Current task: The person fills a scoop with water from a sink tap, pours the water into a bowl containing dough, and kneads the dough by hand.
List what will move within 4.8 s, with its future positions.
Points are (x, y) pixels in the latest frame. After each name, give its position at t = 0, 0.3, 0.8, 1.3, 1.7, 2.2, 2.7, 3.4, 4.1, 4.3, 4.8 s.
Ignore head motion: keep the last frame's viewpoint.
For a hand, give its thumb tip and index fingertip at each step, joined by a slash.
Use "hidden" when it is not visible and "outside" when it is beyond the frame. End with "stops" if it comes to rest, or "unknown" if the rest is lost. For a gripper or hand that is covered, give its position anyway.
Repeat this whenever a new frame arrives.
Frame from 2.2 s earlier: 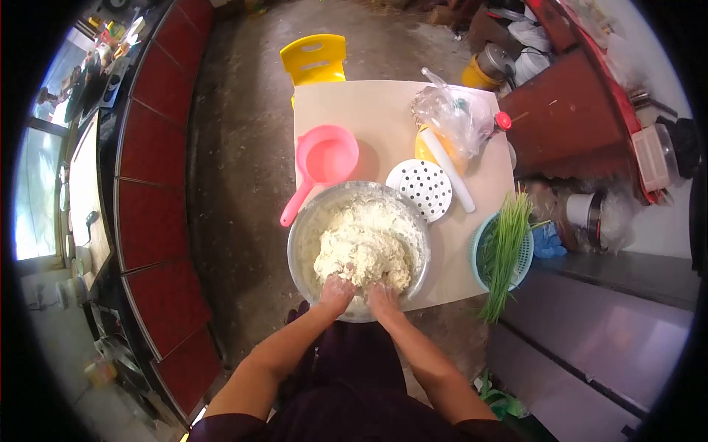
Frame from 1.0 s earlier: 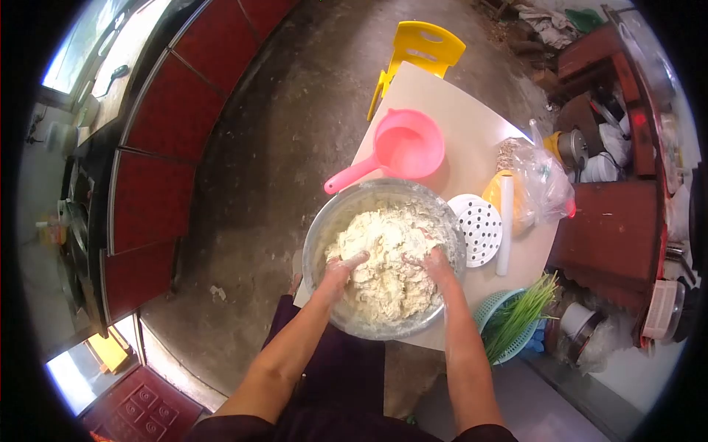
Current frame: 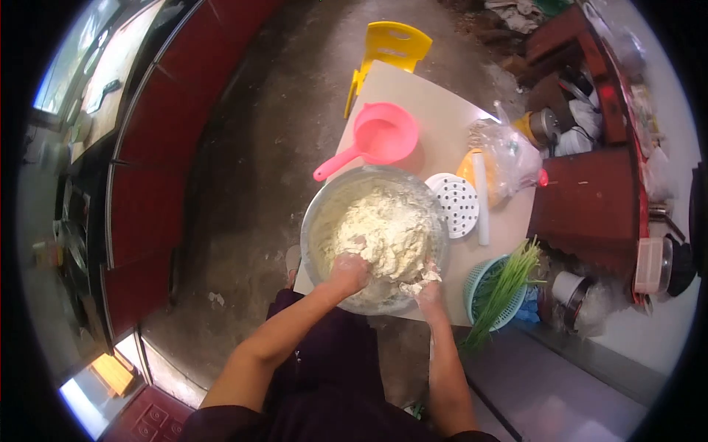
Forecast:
pale lump of dough: (383, 238) (383, 233) (373, 237) (378, 239) (373, 241) (383, 249) (378, 259) (380, 258) (373, 253) (382, 251) (374, 251)
large metal mixing bowl: (374, 240) (374, 240) (374, 240) (374, 240) (375, 240) (371, 243) (367, 261) (376, 260) stops
left hand: (367, 274)/(358, 273) (373, 280)/(368, 283) (363, 273)/(358, 276) (364, 282)/(351, 273) (358, 249)/(344, 245) (377, 272)/(362, 262) (372, 285)/(359, 270) (359, 306)/(356, 306) (371, 286)/(366, 280) (386, 285)/(385, 273) (379, 235)/(370, 244)
right hand: (404, 288)/(419, 263) (401, 280)/(404, 278) (383, 272)/(386, 270) (405, 282)/(411, 271) (392, 233)/(393, 216) (415, 262)/(415, 242) (411, 286)/(418, 262) (388, 313)/(413, 276) (391, 287)/(394, 276) (385, 307)/(390, 293) (374, 309)/(375, 289)

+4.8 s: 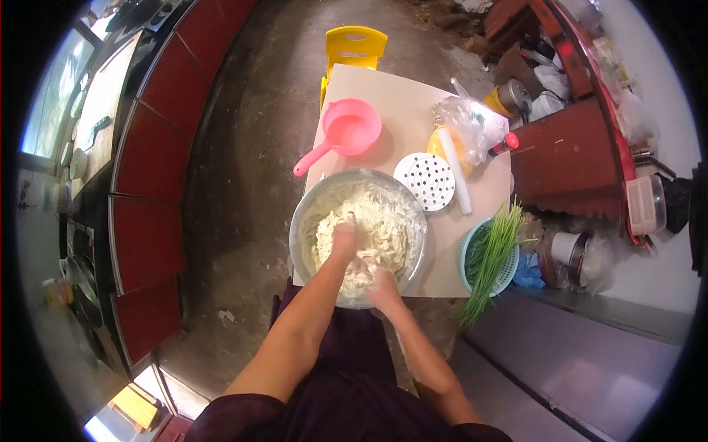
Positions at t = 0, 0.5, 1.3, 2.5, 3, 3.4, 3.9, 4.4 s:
left hand: (360, 216)/(355, 227) (380, 242)/(379, 242) (377, 252)/(377, 233) (378, 271)/(380, 255) (365, 235)/(368, 227) (361, 222)/(356, 230) (375, 261)/(378, 254) (344, 215)/(350, 227)
right hand: (365, 281)/(363, 263) (385, 227)/(367, 221) (358, 237)/(362, 233) (360, 242)/(364, 244) (366, 255)/(375, 241) (365, 275)/(365, 253) (351, 267)/(348, 258) (364, 256)/(359, 247)

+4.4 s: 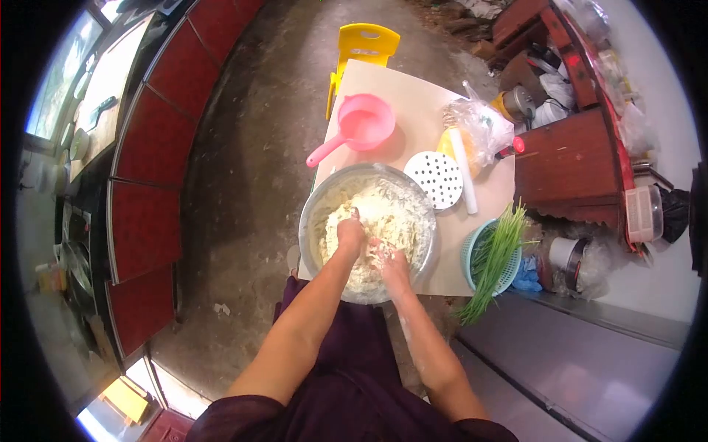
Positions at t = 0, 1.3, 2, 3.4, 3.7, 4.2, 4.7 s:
left hand: (355, 209)/(360, 221) (359, 240)/(328, 218) (365, 243)/(349, 226) (353, 235)/(354, 195) (360, 251)/(371, 228) (367, 226)/(374, 211) (387, 245)/(391, 233)
right hand: (378, 249)/(372, 240) (383, 235)/(371, 198) (390, 237)/(386, 214) (393, 246)/(396, 201) (380, 263)/(382, 222) (388, 244)/(390, 209) (384, 245)/(405, 217)

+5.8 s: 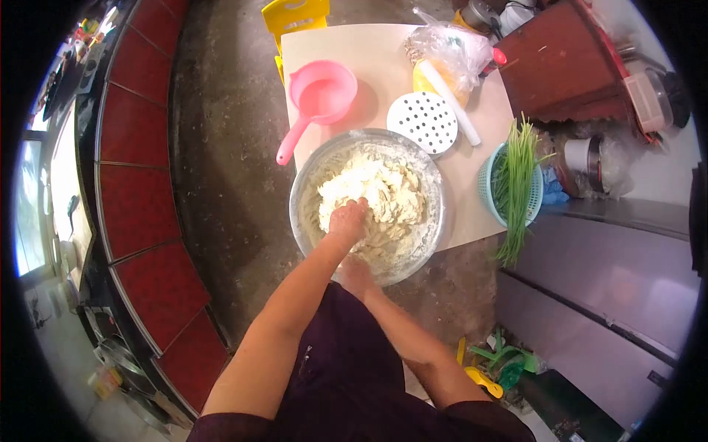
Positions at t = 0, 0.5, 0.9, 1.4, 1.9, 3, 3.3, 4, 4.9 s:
left hand: (357, 222)/(360, 208) (356, 217)/(357, 206) (353, 215)/(356, 205) (353, 217)/(356, 205) (344, 211)/(335, 174) (361, 260)/(359, 238) (366, 254)/(363, 223) (365, 205)/(365, 179) (365, 236)/(365, 234)
right hand: (343, 267)/(343, 260) (355, 263)/(351, 260) (383, 263)/(385, 261) (386, 256)/(382, 249) (396, 205)/(392, 161) (408, 248)/(403, 222) (419, 243)/(415, 212) (390, 199)/(382, 171) (391, 240)/(390, 234)

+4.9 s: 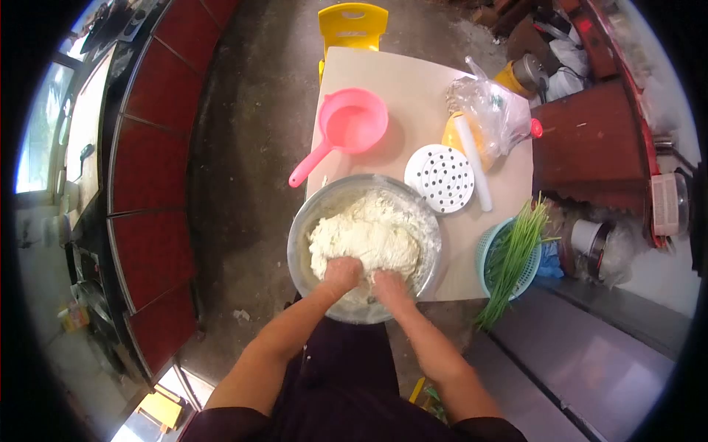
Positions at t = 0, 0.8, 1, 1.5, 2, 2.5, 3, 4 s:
left hand: (353, 273)/(354, 271) (345, 261)/(345, 248) (344, 257)/(344, 247) (350, 259)/(351, 251) (350, 259)/(350, 253) (350, 255)/(348, 250) (339, 282)/(331, 255) (372, 271)/(362, 242)
right hand: (377, 283)/(377, 276) (392, 229)/(394, 221) (342, 217)/(346, 215) (325, 231)/(327, 228) (333, 225)/(336, 223) (400, 222)/(402, 220) (385, 282)/(398, 263) (394, 273)/(399, 254)

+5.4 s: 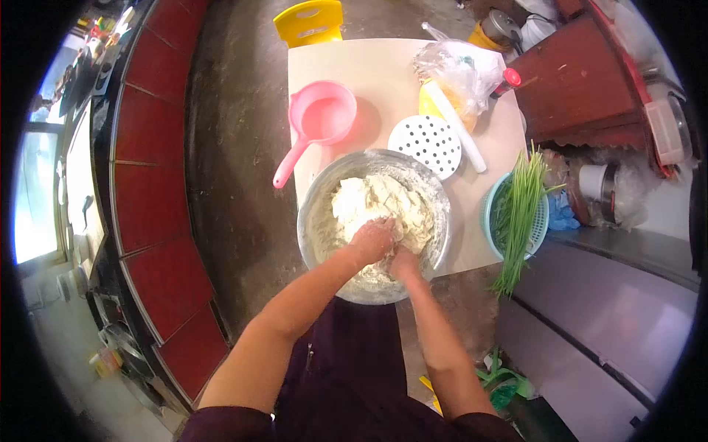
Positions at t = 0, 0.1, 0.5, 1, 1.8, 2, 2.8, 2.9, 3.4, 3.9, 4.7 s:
pale lump of dough: (382, 218) (382, 216) (384, 222) (380, 220) (377, 214) (378, 208) (365, 232) stops
left hand: (384, 241)/(388, 236) (387, 241)/(390, 237) (382, 249)/(394, 227) (357, 250)/(357, 249) (381, 234)/(380, 221) (383, 222)/(380, 214) (415, 250)/(406, 233) (409, 241)/(400, 227) (370, 239)/(357, 227) (365, 223)/(365, 227) (362, 234)/(378, 225)
right hand: (388, 258)/(392, 250) (386, 257)/(389, 248) (393, 276)/(395, 264) (383, 269)/(380, 268) (396, 238)/(395, 227) (391, 229)/(392, 224) (396, 197)/(370, 205) (402, 204)/(377, 209) (408, 211)/(376, 215) (379, 244)/(374, 222) (377, 250)/(366, 234)

